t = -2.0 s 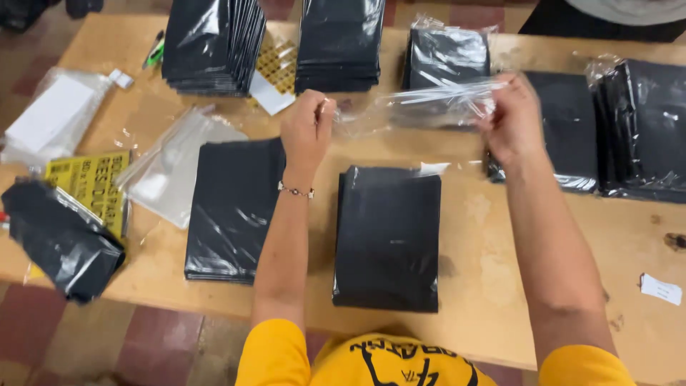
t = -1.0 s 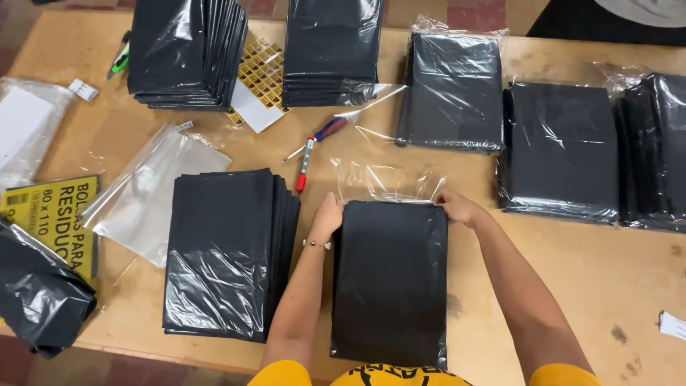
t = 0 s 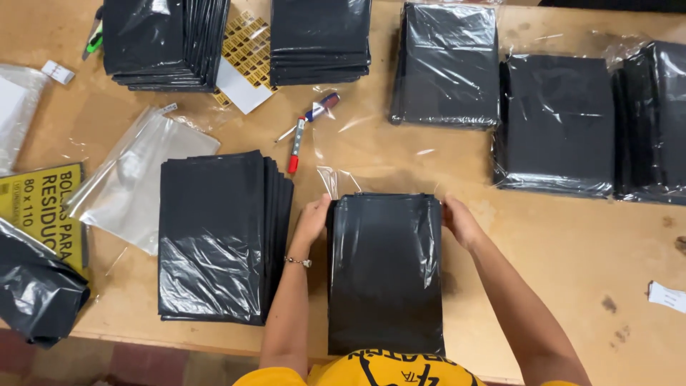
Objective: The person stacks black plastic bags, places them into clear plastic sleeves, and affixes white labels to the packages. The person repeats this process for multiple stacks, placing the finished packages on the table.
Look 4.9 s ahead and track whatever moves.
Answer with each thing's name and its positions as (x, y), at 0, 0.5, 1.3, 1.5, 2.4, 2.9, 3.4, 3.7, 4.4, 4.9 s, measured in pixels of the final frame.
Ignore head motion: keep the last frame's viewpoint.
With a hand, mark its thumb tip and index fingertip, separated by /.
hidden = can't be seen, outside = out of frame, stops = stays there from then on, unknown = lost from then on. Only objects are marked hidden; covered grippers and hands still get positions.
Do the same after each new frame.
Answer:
stack of folded black plastic bags: (386, 274) (386, 275) (384, 277) (384, 277) (384, 277) (386, 286) (412, 268) (416, 232) stops
clear plastic sleeve: (381, 163) (380, 177) (381, 196) (378, 196) (383, 245) (385, 266) (413, 254) (423, 223) (433, 244) (409, 235)
white paper label: (668, 297) (668, 297) (668, 297) (668, 297) (668, 297) (668, 297) (668, 297) (668, 297) (668, 297) (642, 287)
left hand: (326, 196)/(333, 209) (343, 211)/(326, 217) (327, 225)/(322, 234) (322, 225)/(322, 220) (324, 306)/(327, 295) (325, 356)/(327, 347) (328, 287)/(320, 304) (307, 182)/(295, 221) (394, 328)/(382, 349) (402, 347)/(393, 350)
right hand: (444, 194)/(435, 201) (427, 208)/(437, 210) (441, 213)/(445, 218) (430, 216)/(427, 207) (447, 292)/(441, 275) (450, 344)/(446, 337) (499, 267)/(489, 268) (558, 158)/(567, 187) (528, 262)/(524, 270) (648, 299)/(661, 287)

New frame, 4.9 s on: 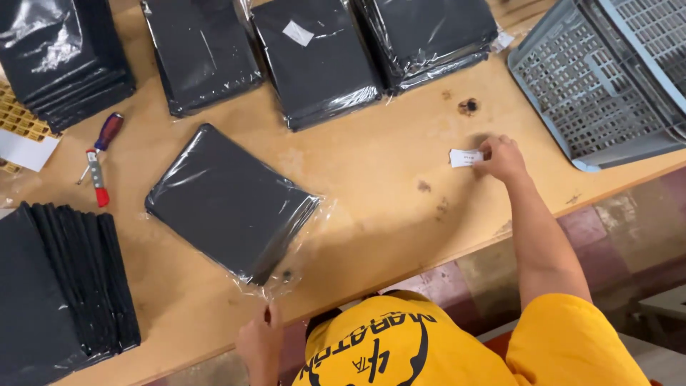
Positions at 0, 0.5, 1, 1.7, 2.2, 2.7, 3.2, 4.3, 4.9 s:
stack of folded black plastic bags: (233, 202) (233, 202) (233, 202) (233, 202) (233, 202) (233, 202) (233, 202) (233, 202) (249, 235)
clear plastic sleeve: (240, 209) (244, 210) (242, 212) (235, 211) (233, 215) (234, 214) (237, 213) (242, 220) (255, 242)
white paper label: (465, 158) (466, 157) (468, 154) (474, 147) (421, 187) (240, 231) (211, 216) (211, 216) (224, 240)
left hand: (271, 309)/(270, 315) (282, 295)/(281, 301) (281, 295)/(280, 304) (300, 274)/(272, 262) (277, 271)/(278, 286) (284, 280)/(282, 276) (271, 283)/(271, 288) (246, 292)/(238, 298) (248, 288)/(244, 282)
right hand: (475, 166)/(480, 150) (474, 162)/(480, 151) (475, 159)/(481, 151) (483, 147)/(488, 145) (434, 191)/(428, 186) (253, 233)/(241, 215) (248, 228)/(242, 188) (308, 193)/(311, 175) (285, 239)/(287, 229)

